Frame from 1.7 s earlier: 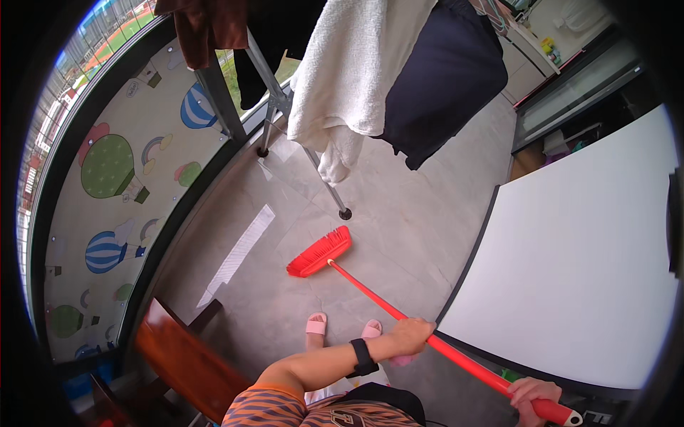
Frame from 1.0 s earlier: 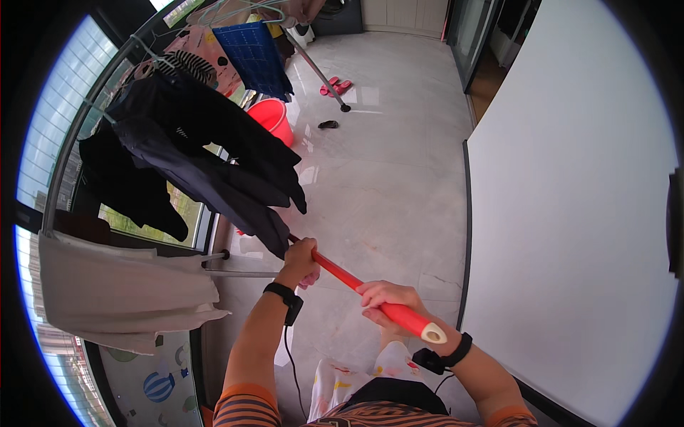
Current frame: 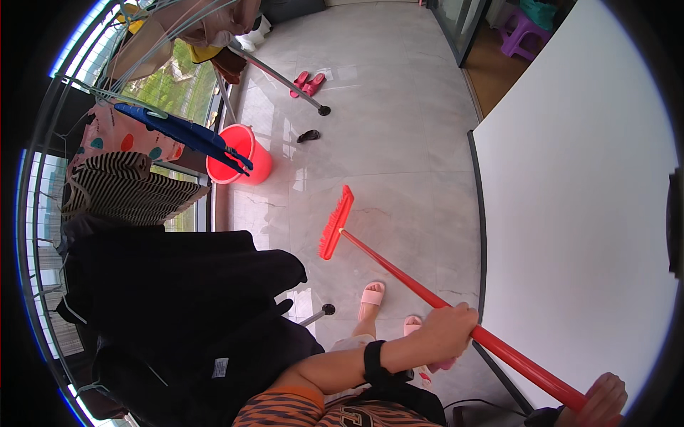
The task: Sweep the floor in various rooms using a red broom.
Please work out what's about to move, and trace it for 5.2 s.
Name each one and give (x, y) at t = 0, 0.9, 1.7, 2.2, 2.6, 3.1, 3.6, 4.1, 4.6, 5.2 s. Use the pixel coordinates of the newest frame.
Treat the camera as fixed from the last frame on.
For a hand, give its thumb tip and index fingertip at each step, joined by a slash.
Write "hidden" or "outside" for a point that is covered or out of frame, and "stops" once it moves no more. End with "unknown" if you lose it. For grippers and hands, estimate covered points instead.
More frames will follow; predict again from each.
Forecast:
red broom: (415, 287) (480, 168) outside outside outside outside outside outside outside outside
crumpled pink cloth: (444, 364) (508, 268) (417, 33) outside outside outside outside outside outside outside
left hand: (467, 331)/(462, 327) (516, 235)/(517, 231) (415, 19)/(416, 21) outside outside outside outside outside outside outside

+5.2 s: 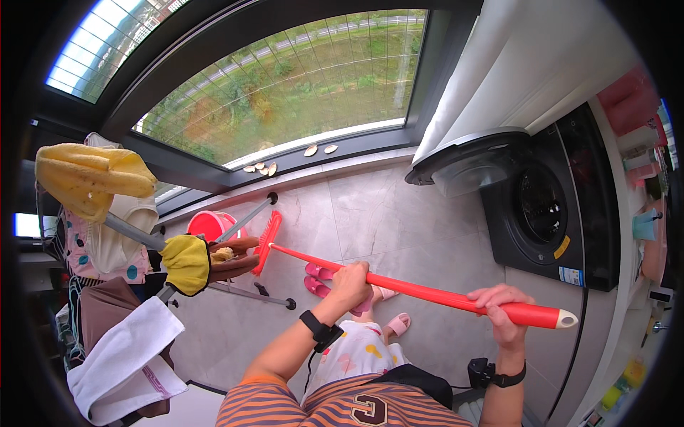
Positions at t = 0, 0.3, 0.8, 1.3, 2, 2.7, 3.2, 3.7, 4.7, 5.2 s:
red broom: (331, 267) (287, 234) (352, 232) (520, 246) outside outside (507, 421) (555, 331) outside outside
crumpled pink cloth: (363, 306) (317, 265) (387, 277) (501, 295) outside outside outside (515, 324) outside outside
left hand: (369, 280)/(364, 277) (314, 237)/(312, 239) (391, 250)/(386, 248) (513, 280)/(515, 277) outside outside outside (525, 319)/(523, 320) outside outside
right hand: (488, 308)/(489, 311) (381, 269)/(381, 270) (486, 279)/(490, 278) (575, 361)/(573, 363) unknown

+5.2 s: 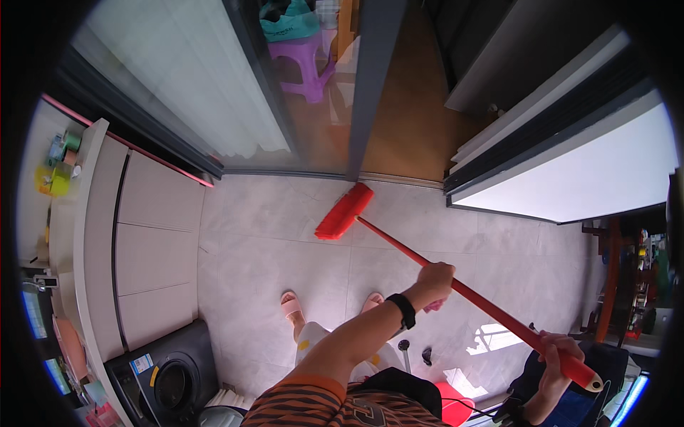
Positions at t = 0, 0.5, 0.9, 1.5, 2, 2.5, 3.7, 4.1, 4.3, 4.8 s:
red broom: (419, 259) (469, 314) (245, 326) (413, 369) (267, 291) (437, 315) (412, 362) (366, 341) (218, 293) (294, 274)
crumpled pink cloth: (434, 305) (476, 376) (266, 342) (426, 402) (275, 306) (434, 343) hidden hidden (261, 313) (314, 303)
left hand: (440, 287)/(441, 287) (495, 349)/(498, 345) (272, 327)/(277, 310) (441, 384)/(444, 381) (288, 293)/(290, 289) (446, 329)/(445, 331) (436, 371)/(436, 368) (396, 378)/(401, 372) (264, 298)/(267, 297) (331, 283)/(328, 280)

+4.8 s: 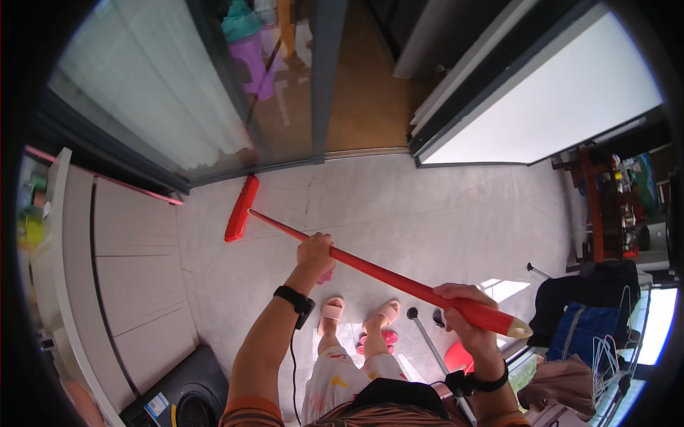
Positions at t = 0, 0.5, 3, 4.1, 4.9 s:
red broom: (301, 237) (544, 286) (601, 151) (598, 189) (611, 172)
crumpled pink cloth: (325, 275) hidden (593, 181) hidden hidden
left hand: (338, 249)/(335, 248) (542, 320)/(539, 315) (595, 175)/(595, 176) (606, 194)/(606, 197) (595, 187)/(597, 187)

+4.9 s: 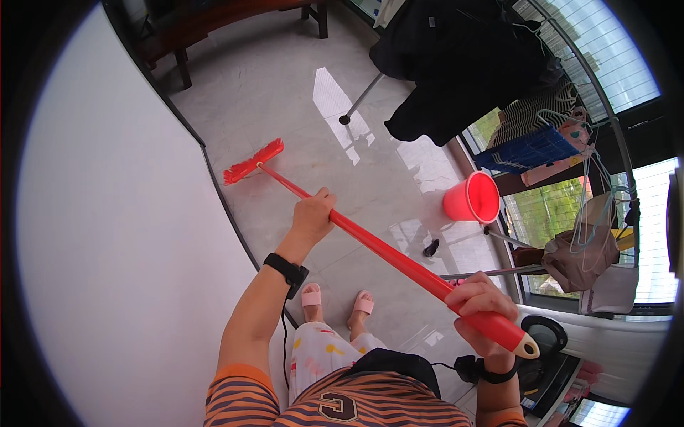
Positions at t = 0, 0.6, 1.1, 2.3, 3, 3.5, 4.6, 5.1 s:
red broom: (303, 194) (464, 208) (349, 103) (258, 23) (261, 18) outside outside outside
crumpled pink cloth: hidden hidden hidden hidden hidden hidden (216, 15) outside
left hand: (334, 213)/(333, 210) (471, 242)/(470, 241) (366, 136)/(361, 138) (293, 46)/(290, 46) (283, 41)/(280, 43) outside (220, 9)/(217, 12) outside
right hand: (460, 323)/(470, 316) (598, 275)/(598, 273) (491, 165)/(496, 154) outside outside unknown

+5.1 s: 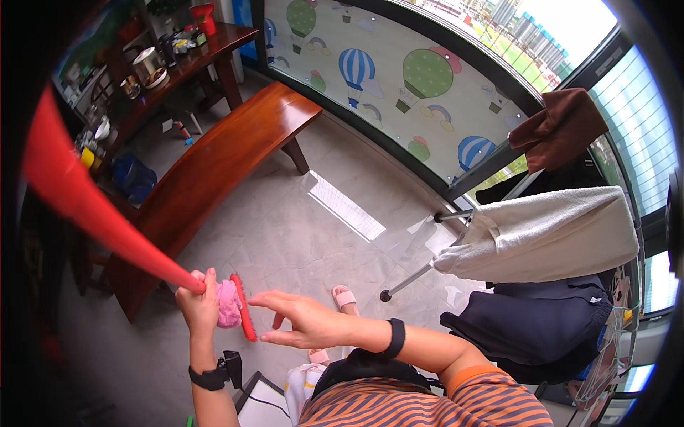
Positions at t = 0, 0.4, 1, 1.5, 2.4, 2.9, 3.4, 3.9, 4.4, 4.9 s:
red broom: (184, 280) (330, 195) (368, 190) (388, 184) (389, 148) (367, 163) (323, 142) (311, 143) (311, 127) (278, 184)
crumpled pink cloth: (227, 304) (311, 216) (320, 186) (317, 149) (311, 147) (309, 146) (293, 147) (272, 149) (313, 151) hidden
left hand: (208, 270)/(208, 285) (297, 177)/(295, 191) (311, 163)/(304, 177) (318, 135)/(314, 139) (295, 86)/(293, 92) (300, 133)/(295, 138) (172, 109)/(172, 122) (255, 137)/(250, 148) (305, 144)/(292, 153) (187, 212)/(183, 219)
right hand: (268, 336)/(251, 298) (313, 218)/(317, 210) (370, 215)/(367, 213) (390, 214)/(391, 213) (364, 172)/(366, 170) (364, 190)/(364, 190) (300, 181)/(301, 182) (312, 172)/(312, 173) (311, 146)/(309, 146) (272, 235)/(272, 234)

